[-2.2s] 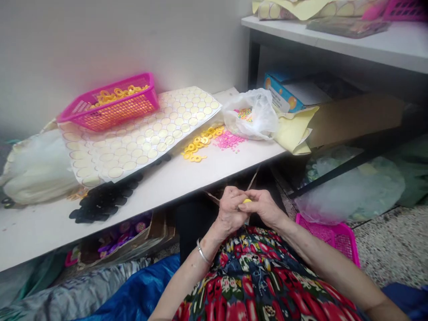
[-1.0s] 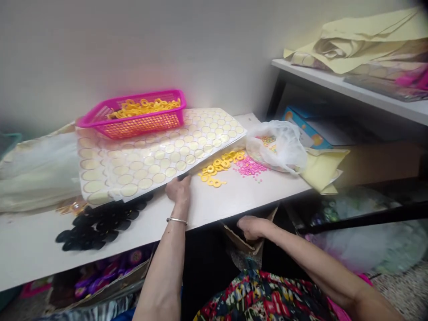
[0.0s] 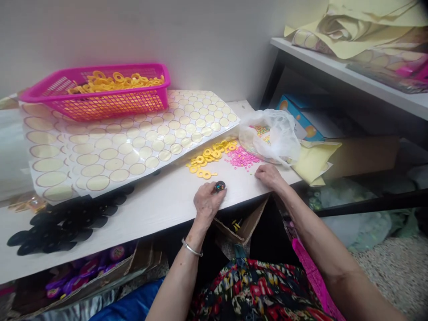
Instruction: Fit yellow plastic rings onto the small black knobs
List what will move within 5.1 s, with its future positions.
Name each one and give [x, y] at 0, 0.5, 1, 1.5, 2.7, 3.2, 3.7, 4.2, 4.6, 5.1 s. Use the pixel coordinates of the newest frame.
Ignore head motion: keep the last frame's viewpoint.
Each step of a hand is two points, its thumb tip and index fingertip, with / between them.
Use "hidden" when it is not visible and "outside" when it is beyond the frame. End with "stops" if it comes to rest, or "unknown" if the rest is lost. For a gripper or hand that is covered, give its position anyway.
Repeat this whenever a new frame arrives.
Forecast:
small black knob: [219, 186] [220, 187] [220, 187] [219, 188] [220, 187] [221, 188] [219, 189] [221, 189] [221, 195] [223, 198]
yellow plastic ring: [207, 175] [207, 175] [207, 175] [207, 175] [207, 175] [207, 175] [207, 175] [207, 175] [220, 193] [223, 195]
left hand: [223, 189]/[220, 190] [224, 190]/[220, 188] [225, 191]/[221, 192] [224, 191]/[220, 194] [224, 191]/[220, 189] [223, 192]/[220, 190] [224, 195]/[220, 188] [200, 187]/[197, 182] [217, 187]/[215, 187] [223, 189]/[220, 189]
right hand: [258, 174]/[256, 177] [258, 172]/[257, 175] [232, 181]/[231, 184] [223, 185]/[223, 189] [254, 170]/[252, 171] [230, 172]/[228, 174] [214, 173]/[213, 174] [214, 175]/[215, 175] [220, 200]/[217, 195] [221, 201]/[222, 197]

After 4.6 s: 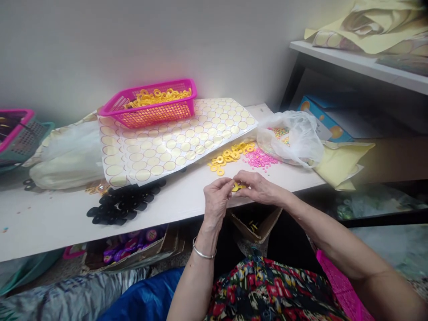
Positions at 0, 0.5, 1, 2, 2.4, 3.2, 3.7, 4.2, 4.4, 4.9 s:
small black knob: [239, 190] [240, 193] [239, 187] [240, 190] [239, 191] [240, 188] [241, 189] [255, 210] [261, 216] [256, 219]
yellow plastic ring: [237, 186] [241, 189] [239, 185] [240, 186] [239, 188] [239, 184] [243, 186] [258, 208] [263, 214] [259, 217]
left hand: [235, 181]/[233, 181] [241, 183]/[238, 184] [232, 181]/[232, 181] [238, 180]/[239, 182] [237, 180]/[238, 185] [236, 177]/[237, 187] [248, 192]/[244, 186] [261, 212]/[264, 209] [267, 219]/[269, 216] [266, 225]/[265, 218]
right hand: [237, 193]/[235, 188] [238, 194]/[239, 191] [239, 188]/[242, 186] [237, 177]/[239, 184] [236, 178]/[238, 185] [241, 174]/[239, 183] [252, 182]/[248, 187] [270, 227]/[250, 198] [264, 229]/[250, 206] [256, 229]/[248, 208]

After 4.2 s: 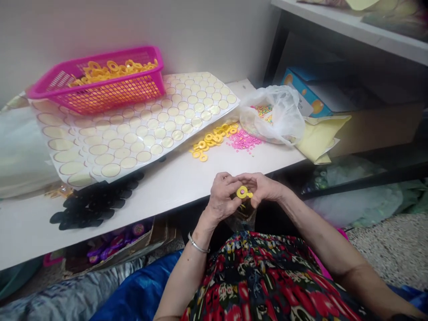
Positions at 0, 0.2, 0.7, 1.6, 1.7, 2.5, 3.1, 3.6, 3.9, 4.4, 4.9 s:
small black knob: [239, 193] [245, 198] [241, 202] [246, 209] [247, 208] [241, 206] [241, 204] [231, 183] [231, 178] stops
yellow plastic ring: [242, 192] [247, 196] [243, 200] [247, 207] [249, 207] [245, 204] [244, 202] [234, 181] [234, 175] stops
left hand: [245, 194]/[248, 191] [251, 200]/[253, 197] [250, 206]/[249, 200] [251, 210]/[252, 206] [251, 211]/[253, 207] [248, 208]/[247, 203] [245, 207]/[246, 202] [233, 187]/[234, 181] [234, 182]/[234, 175] stops
right hand: [253, 208]/[234, 183] [248, 211]/[234, 190] [240, 212]/[233, 192] [250, 223]/[237, 198] [253, 223]/[239, 197] [250, 210]/[248, 199] [251, 206]/[244, 206] [244, 169]/[244, 174] [244, 167]/[243, 170] [243, 167]/[243, 170] [236, 174]/[233, 178]

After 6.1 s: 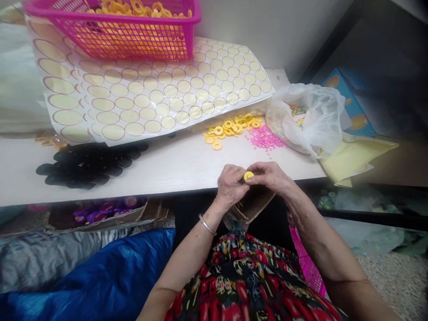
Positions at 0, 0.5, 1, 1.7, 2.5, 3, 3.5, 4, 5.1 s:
small black knob: [245, 178] [253, 189] [256, 205] [247, 207] hidden hidden hidden hidden hidden
yellow plastic ring: [249, 177] [256, 188] [258, 203] [250, 203] hidden hidden hidden hidden hidden
small black knob: hidden hidden hidden hidden hidden hidden [211, 159] [228, 162] [229, 164]
left hand: [247, 182]/[248, 178] [262, 191]/[256, 190] [267, 210]/[261, 205] [224, 206]/[232, 199] [175, 133]/[170, 140] [172, 132]/[170, 137] [215, 163]/[212, 157] [232, 167]/[230, 160] [233, 168]/[231, 166]
right hand: [248, 181]/[246, 174] [254, 200]/[245, 187] [256, 216]/[246, 193] [246, 210]/[241, 200] [277, 159]/[272, 159] [269, 152]/[266, 153] [254, 160]/[250, 162] [250, 161]/[251, 165] [234, 161]/[232, 166]

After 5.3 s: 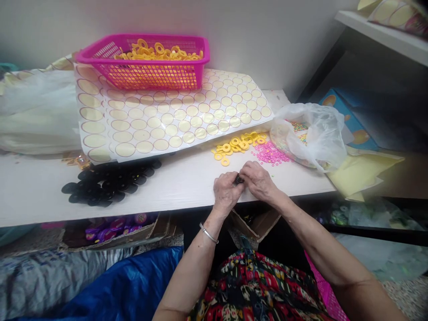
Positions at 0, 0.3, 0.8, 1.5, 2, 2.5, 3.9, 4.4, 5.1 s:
yellow plastic ring: [225, 162] [225, 162] [225, 162] [225, 162] [225, 162] [241, 167] [240, 176] stops
left hand: [241, 183]/[240, 182] [242, 183]/[240, 182] [242, 183]/[241, 182] [243, 183]/[241, 180] [241, 183]/[239, 180] [241, 184]/[240, 178] [236, 176]/[238, 173] [238, 174]/[241, 175] [240, 171]/[240, 177]
right hand: [243, 174]/[241, 180] [242, 173]/[241, 179] [243, 175]/[241, 179] [240, 179]/[242, 179] [229, 164]/[231, 164] [241, 171]/[243, 170] [242, 180]/[243, 181] [242, 171]/[241, 176] [242, 168]/[241, 178]

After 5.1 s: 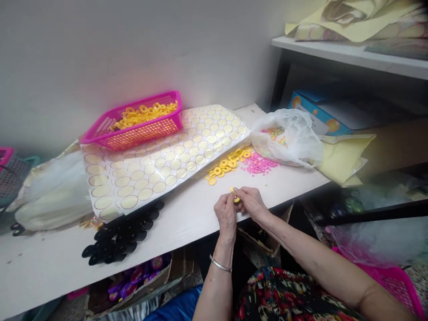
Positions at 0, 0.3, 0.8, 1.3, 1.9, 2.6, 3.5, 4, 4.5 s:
small black knob: [237, 202] [238, 202] [235, 200] [235, 201] [250, 221] [272, 248] [264, 241] hidden hidden
yellow plastic ring: [236, 199] [238, 199] [235, 193] [235, 198] [253, 219] [276, 247] [265, 236] hidden hidden
left hand: [233, 192]/[236, 197] [233, 191]/[237, 196] [235, 194]/[237, 193] [235, 191]/[237, 192] [263, 227]/[258, 214] [276, 252]/[280, 249] [237, 236]/[241, 220] [181, 194]/[175, 189] unknown
right hand: [233, 189]/[236, 198] [236, 188]/[236, 196] [233, 191]/[236, 195] [233, 193]/[236, 194] [259, 203]/[255, 212] [282, 259]/[263, 235] [264, 244]/[257, 233] [257, 228]/[252, 226] [263, 204]/[260, 205]

